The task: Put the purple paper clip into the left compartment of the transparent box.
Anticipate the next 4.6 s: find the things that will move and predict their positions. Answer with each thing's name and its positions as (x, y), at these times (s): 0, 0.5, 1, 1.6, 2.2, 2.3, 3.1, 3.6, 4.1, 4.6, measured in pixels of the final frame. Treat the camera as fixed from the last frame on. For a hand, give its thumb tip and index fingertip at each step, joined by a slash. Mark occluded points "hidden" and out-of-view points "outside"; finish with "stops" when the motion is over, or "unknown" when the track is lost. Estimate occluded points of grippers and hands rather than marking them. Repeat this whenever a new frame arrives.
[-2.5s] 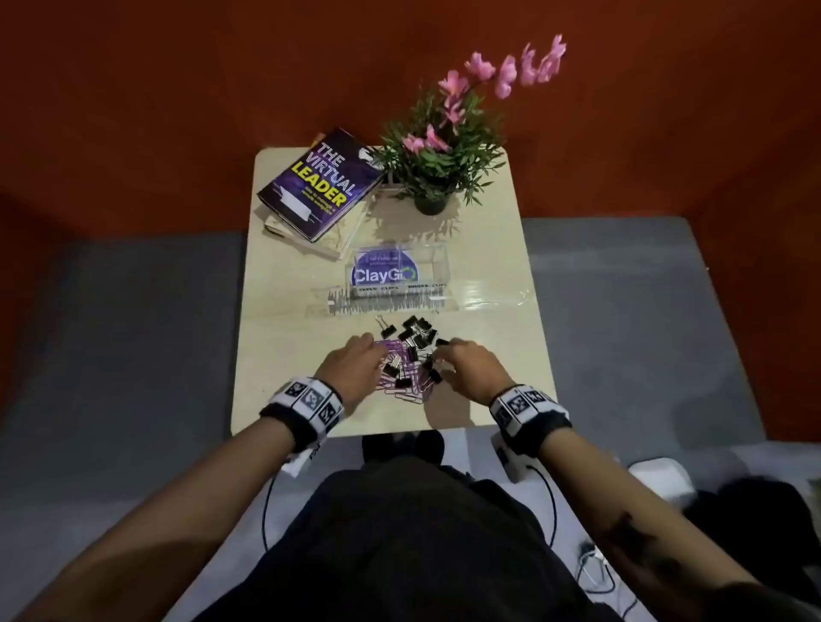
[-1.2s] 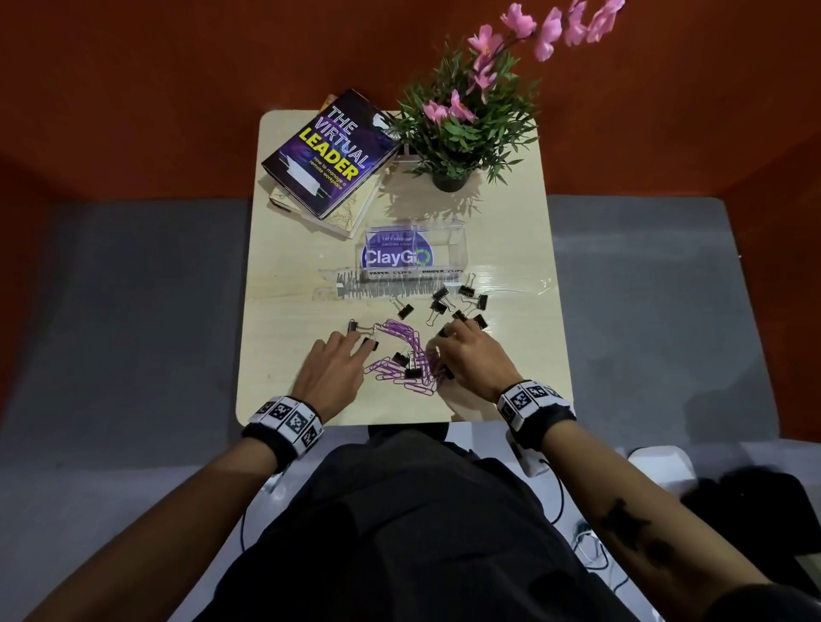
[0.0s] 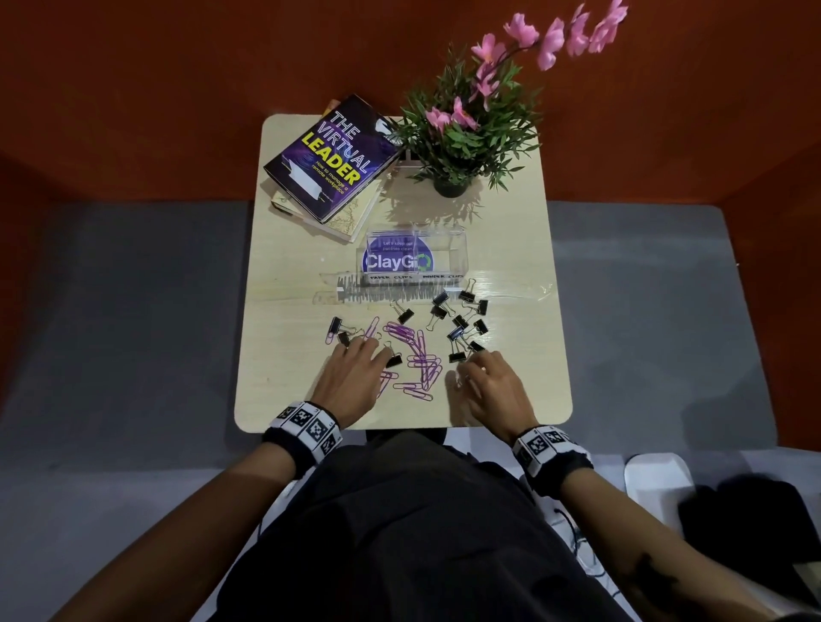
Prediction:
bunch of purple paper clips: (413, 358) (413, 358) (396, 338) (405, 345) (414, 352) (414, 352) (414, 352) (403, 346) (392, 356) (402, 355)
left hand: (371, 382)/(385, 356) (341, 381)/(379, 348) (308, 376)/(328, 341) (337, 429)/(341, 414) (357, 366)/(379, 335) (372, 354)/(402, 322) (405, 362)/(395, 349) (348, 328)/(346, 333) (380, 367)/(379, 344) (397, 383)/(394, 331)
right hand: (466, 386)/(463, 375) (399, 409)/(386, 378) (416, 377)/(407, 347) (403, 369)/(389, 331) (472, 384)/(464, 376) (477, 382)/(469, 372) (421, 398)/(416, 378) (427, 388)/(423, 362) (412, 384)/(403, 350) (414, 389)/(416, 348)

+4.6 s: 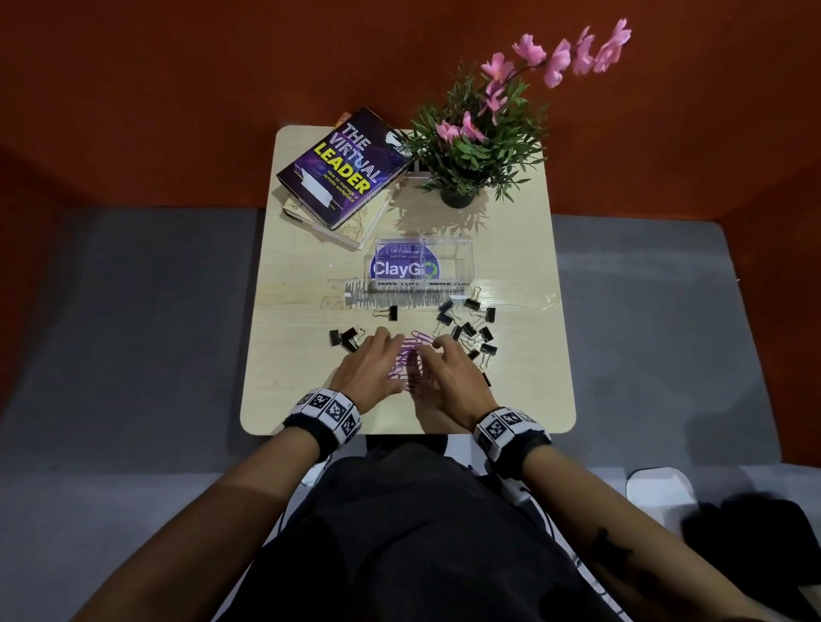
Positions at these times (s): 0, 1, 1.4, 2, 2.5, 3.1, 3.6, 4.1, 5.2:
bunch of purple paper clips: (408, 360) (412, 355) (414, 343) (403, 249) (398, 264) stops
left hand: (403, 388)/(400, 336) (402, 372)/(402, 349) (391, 341)/(394, 340) (387, 256)/(389, 252) (399, 362)/(396, 346) (413, 379)/(406, 337) (395, 362)/(403, 355) (395, 326)/(394, 329) (391, 357)/(396, 353)
right hand: (419, 394)/(422, 354) (426, 369)/(430, 359) (443, 352)/(443, 356) (416, 258)/(416, 254) (448, 340)/(441, 340) (429, 381)/(430, 357) (430, 367)/(430, 360) (437, 351)/(444, 359) (412, 364)/(418, 366)

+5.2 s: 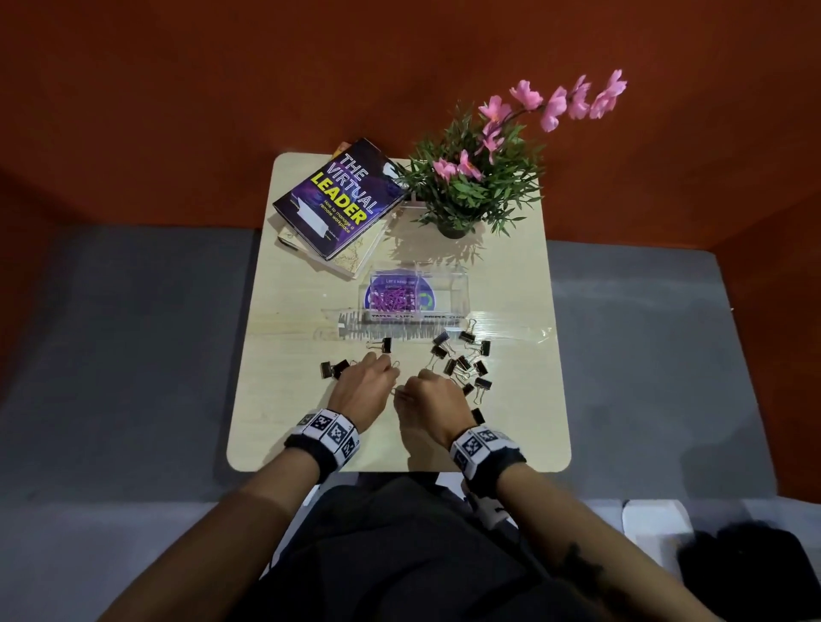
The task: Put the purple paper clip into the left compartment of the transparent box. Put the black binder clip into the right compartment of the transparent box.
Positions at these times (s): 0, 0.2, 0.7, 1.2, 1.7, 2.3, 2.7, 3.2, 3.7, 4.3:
bunch of black binder clips: (462, 360) (462, 360) (462, 360) (462, 360) (462, 360) (462, 360) (473, 384) (453, 376) stops
black binder clip: (326, 369) (326, 369) (326, 369) (326, 369) (332, 373) (340, 377) (383, 391) hidden hidden hidden
black binder clip: (340, 367) (340, 367) (340, 367) (340, 367) (341, 367) (343, 367) (384, 382) hidden hidden hidden
left hand: (384, 391)/(389, 387) (374, 393)/(379, 396) (384, 395)/(378, 401) (385, 399)/(385, 397) (397, 289)/(400, 289) (358, 398)/(337, 359) (381, 409)/(380, 377) (407, 408)/(444, 385) (405, 415)/(430, 388) (347, 439)/(355, 427)
right hand: (406, 400)/(412, 401) (409, 408)/(419, 407) (432, 396)/(433, 401) (420, 386)/(427, 390) (426, 298)/(428, 300) (486, 369)/(492, 351) (462, 423)/(468, 367) (449, 414)/(465, 414) (441, 409)/(446, 411) (409, 292)/(410, 294)

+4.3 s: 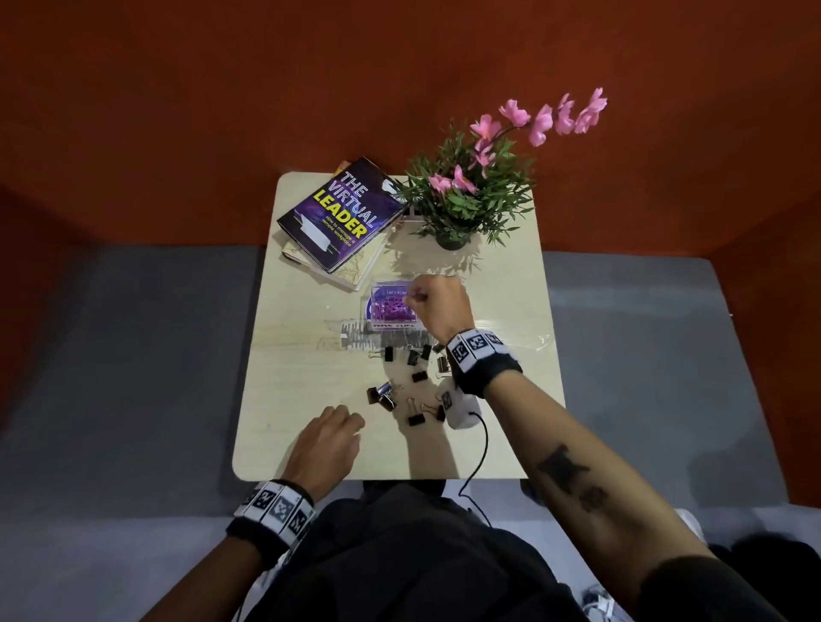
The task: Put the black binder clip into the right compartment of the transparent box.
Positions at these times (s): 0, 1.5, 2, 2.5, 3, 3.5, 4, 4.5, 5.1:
bunch of black binder clips: (421, 372) (437, 374) (425, 370) (432, 354) (434, 317) (450, 298) (445, 307) stops
black binder clip: (389, 354) (414, 353) hidden hidden hidden hidden hidden hidden hidden
cluster of black binder clips: hidden hidden hidden hidden (435, 357) (435, 357) (435, 357) (424, 362) (421, 371)
left hand: (351, 447)/(358, 435) (415, 389)/(410, 346) (403, 400)/(418, 355) (414, 373)/(414, 363) (429, 323)/(437, 311) (431, 309)/(440, 287) (405, 471)/(394, 426) (411, 387)/(398, 359) (403, 404)/(413, 347)
right hand: (409, 302)/(410, 304) (443, 400)/(454, 363) (416, 420)/(427, 359) (440, 377)/(438, 366) (472, 357)/(470, 353) (446, 293)/(451, 282) (461, 366)/(459, 357) (434, 380)/(438, 352) (424, 396)/(424, 352)

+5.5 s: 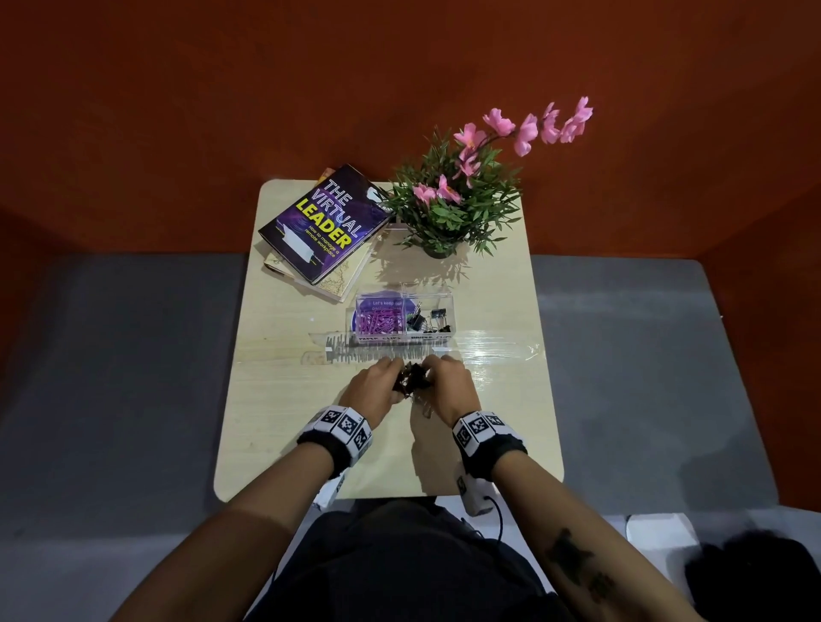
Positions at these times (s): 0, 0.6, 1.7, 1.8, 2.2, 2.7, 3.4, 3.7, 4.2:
cluster of black binder clips: (412, 378) (417, 391) (414, 383) (414, 382) (396, 379) (430, 316) stops
left hand: (400, 396)/(399, 372) (401, 371)/(407, 357) (405, 399)/(406, 379) (405, 397)/(403, 380) (392, 398)/(397, 382) (436, 328)/(437, 306) (401, 399)/(417, 372) (395, 396)/(404, 384) (381, 409)/(385, 405)
right hand: (424, 394)/(424, 380) (438, 328)/(440, 313) (414, 400)/(416, 386) (415, 399)/(418, 392) (442, 359)/(442, 351) (458, 323)/(461, 318) (418, 390)/(420, 379) (431, 396)/(430, 396) (440, 315)/(452, 302)

